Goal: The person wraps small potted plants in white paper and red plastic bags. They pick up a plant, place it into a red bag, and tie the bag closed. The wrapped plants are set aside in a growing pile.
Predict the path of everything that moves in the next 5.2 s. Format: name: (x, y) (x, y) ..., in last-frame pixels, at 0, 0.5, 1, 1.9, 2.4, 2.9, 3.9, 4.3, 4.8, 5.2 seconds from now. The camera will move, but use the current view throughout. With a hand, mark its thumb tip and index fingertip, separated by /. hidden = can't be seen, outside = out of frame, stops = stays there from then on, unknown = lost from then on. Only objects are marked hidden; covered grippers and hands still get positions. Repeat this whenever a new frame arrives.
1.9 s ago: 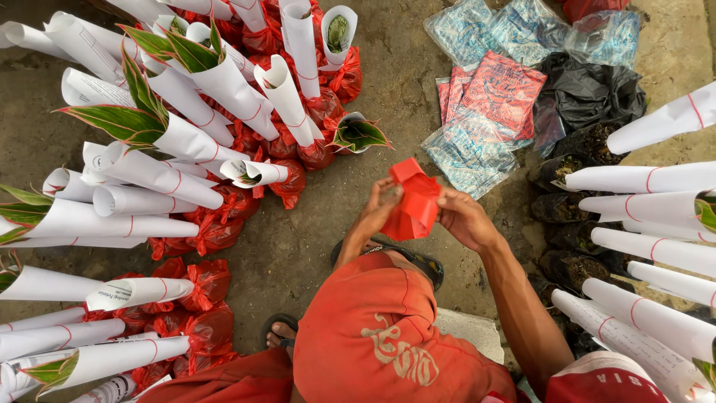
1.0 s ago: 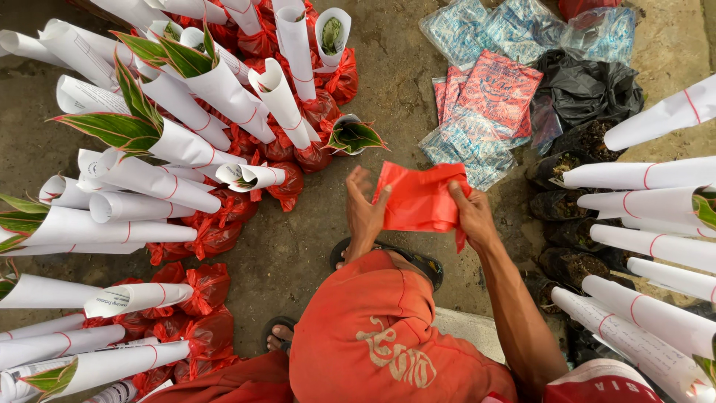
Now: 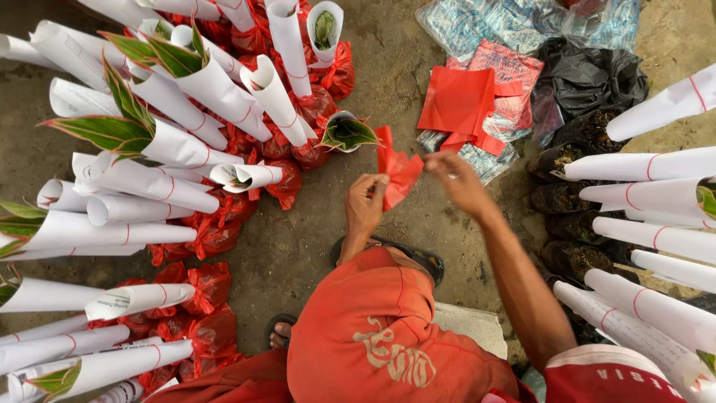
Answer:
red plastic bag: (397, 171) (418, 195) (420, 202) (408, 187) (417, 216) (411, 202) (417, 198) (400, 196) (392, 195) (388, 201)
leafy potted plant in white paper: (638, 196) (638, 196) (638, 196) (638, 196) (638, 196) (638, 196) (633, 219) (526, 174) (419, 177) (422, 180)
left hand: (386, 178)/(386, 177) (413, 196)/(403, 189) (397, 184)/(400, 186) (374, 173)/(371, 170) (409, 187)/(401, 175) (371, 188)/(365, 180) (390, 202)/(390, 178) (382, 201)/(385, 175) (384, 198)/(377, 173) (392, 214)/(388, 222)
right hand: (434, 165)/(432, 159) (410, 187)/(409, 190) (416, 195)/(426, 196) (436, 189)/(442, 175) (436, 188)/(434, 180) (438, 203)/(448, 186) (549, 215)/(545, 217) (451, 205)/(448, 212) (422, 197)/(421, 198) (426, 183)/(423, 179)

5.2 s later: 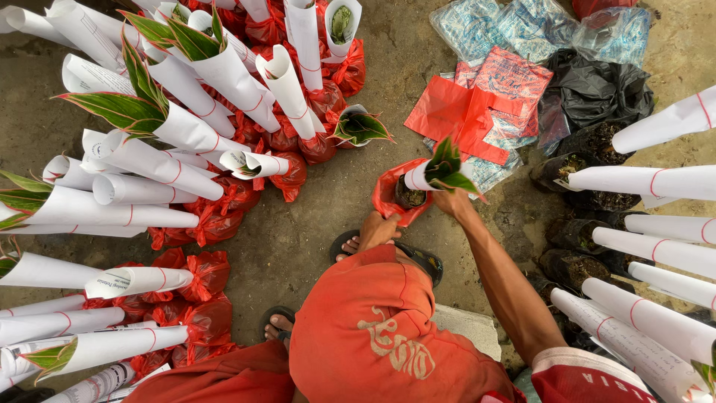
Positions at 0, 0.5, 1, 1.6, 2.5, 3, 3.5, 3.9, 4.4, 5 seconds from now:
red plastic bag: (394, 195) (395, 182) (395, 177) (397, 173) (404, 188) (412, 188) (412, 192) (414, 189) stops
leafy potted plant in white paper: (431, 176) (437, 169) (436, 169) (430, 165) (445, 255) (451, 257) (454, 260) (460, 252) (452, 241) (440, 247)
left hand: (398, 208)/(393, 216) (367, 172)/(364, 178) (365, 164)/(374, 152) (390, 161)/(381, 141) (419, 204)/(406, 152) (422, 203)/(410, 164) (423, 199)/(419, 192) (434, 205)/(426, 201) (399, 203)/(395, 214) (423, 199)/(424, 185)
right hand: (433, 179)/(430, 176) (469, 151)/(464, 155) (463, 164)/(457, 160) (445, 151)/(445, 151) (420, 191)/(418, 189) (422, 184)/(429, 186) (431, 198)/(432, 214) (434, 184)/(437, 200) (440, 175)/(442, 188) (439, 194)/(440, 185)

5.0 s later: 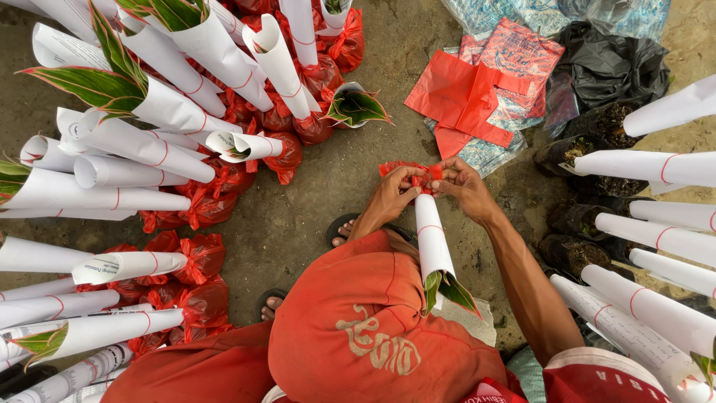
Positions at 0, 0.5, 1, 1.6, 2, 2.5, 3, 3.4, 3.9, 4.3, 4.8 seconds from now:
red plastic bag: (409, 176) (408, 177) (401, 172) (404, 174) (374, 164) (324, 157) stops
red plastic bag: hidden hidden hidden hidden hidden hidden hidden (419, 134) (416, 151) (407, 162) (397, 166)
flat red plastic bags: (458, 96) (458, 96) (458, 96) (458, 96) (458, 96) (458, 96) (450, 93) (419, 134) (416, 151) (407, 162) (397, 166)
leafy potted plant in white paper: (432, 237) (433, 246) (435, 233) (437, 181) (410, 161) (286, 145) stops
left hand: (418, 188)/(420, 174) (424, 195)/(413, 161) (418, 177)/(409, 170) (395, 171)/(395, 167) (351, 175)/(353, 172) (346, 186)/(351, 186) (357, 180)/(362, 181) (393, 168)/(381, 155) (377, 155)/(381, 177) (402, 170)/(398, 173) (384, 159)/(397, 156)
right hand: (435, 182)/(436, 173) (428, 180)/(428, 173) (424, 176)/(423, 185) (444, 163)/(445, 162) (376, 182)/(372, 165) (363, 166)/(369, 151) (459, 129)/(468, 106) (454, 124)/(465, 138) (491, 123)/(485, 136) (412, 174)/(415, 153) (428, 172)/(413, 163)

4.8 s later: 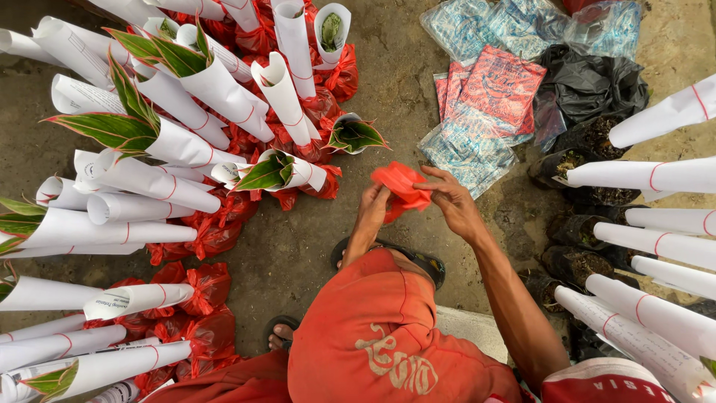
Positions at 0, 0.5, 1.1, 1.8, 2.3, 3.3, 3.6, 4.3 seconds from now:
red plastic bag: (401, 188) (415, 201) (405, 192) (425, 193) (431, 205) (434, 212) (421, 187) (418, 212)
flat red plastic bags: (401, 188) (415, 201) (496, 137) stops
left hand: (388, 182)/(399, 178) (378, 166)/(380, 165) (378, 179)/(404, 174) (380, 181)/(399, 176) (422, 198)/(409, 189) (441, 207)/(433, 207) (373, 176)/(372, 177) (383, 190)/(378, 181)
right hand: (431, 194)/(416, 186) (445, 186)/(442, 188) (461, 173)/(444, 173) (468, 180)/(458, 180) (450, 185)/(457, 195) (439, 189)/(451, 199) (463, 193)/(475, 204) (460, 193)/(455, 191)

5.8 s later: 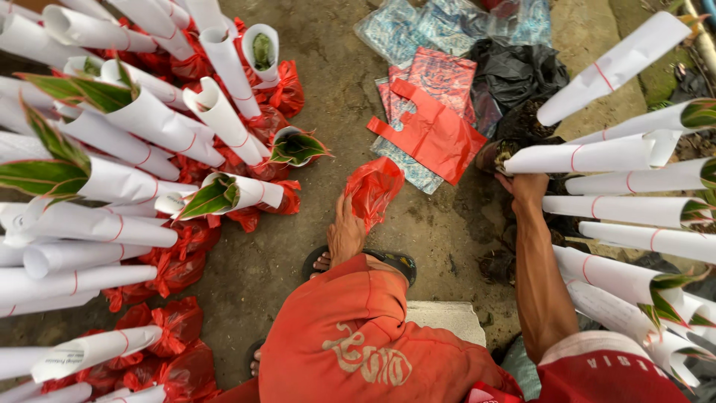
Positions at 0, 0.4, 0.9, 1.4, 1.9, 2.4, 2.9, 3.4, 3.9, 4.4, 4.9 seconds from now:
red plastic bag: (374, 190) (378, 188) (371, 198) (360, 198) (360, 198) (375, 203) (367, 206) stops
potted plant in white paper: (576, 157) (501, 166) (414, 179) (400, 179) (373, 157) (405, 180) (395, 181) (400, 177) (410, 184) (395, 174) (401, 189)
left hand: (357, 219)/(349, 196) (364, 219)/(352, 189) (371, 221)/(350, 186) (352, 214)/(331, 197) (338, 194)/(330, 209) (378, 223)/(366, 206) (368, 235)/(349, 230) (395, 235)/(393, 219) (385, 219)/(386, 211) (386, 229)/(381, 218) (379, 230)/(372, 225)
right hand: (519, 164)/(513, 161) (448, 192)/(443, 185) (399, 199)/(397, 191) (406, 183)/(407, 182) (421, 171)/(419, 175) (424, 215)/(419, 183) (427, 178)/(426, 185) (411, 217)/(412, 212) (410, 235)/(397, 232) (393, 222)/(390, 223) (384, 227)/(383, 227)

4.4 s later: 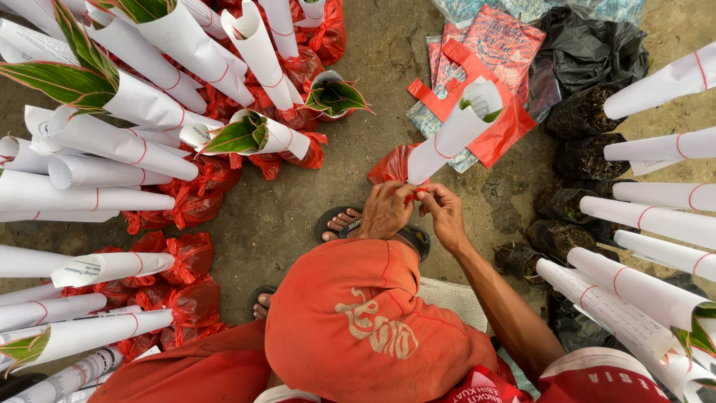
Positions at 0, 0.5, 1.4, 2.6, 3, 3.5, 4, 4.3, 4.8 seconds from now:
potted plant in white paper: (447, 138) (450, 157) (460, 157) (470, 153) (462, 151) (464, 157) stops
left hand: (412, 200)/(412, 187) (404, 200)/(399, 194) (416, 204)/(412, 202) (416, 200)/(416, 196) (405, 195)/(404, 190) (404, 198)/(405, 192) (407, 193)/(396, 196) stops
right hand: (421, 195)/(417, 195) (410, 198)/(409, 198) (427, 195)/(425, 193) (444, 180)/(441, 181) (423, 204)/(418, 200) (413, 207)/(413, 201) (416, 191)/(416, 188) (416, 192)/(412, 188) (429, 178)/(428, 174)

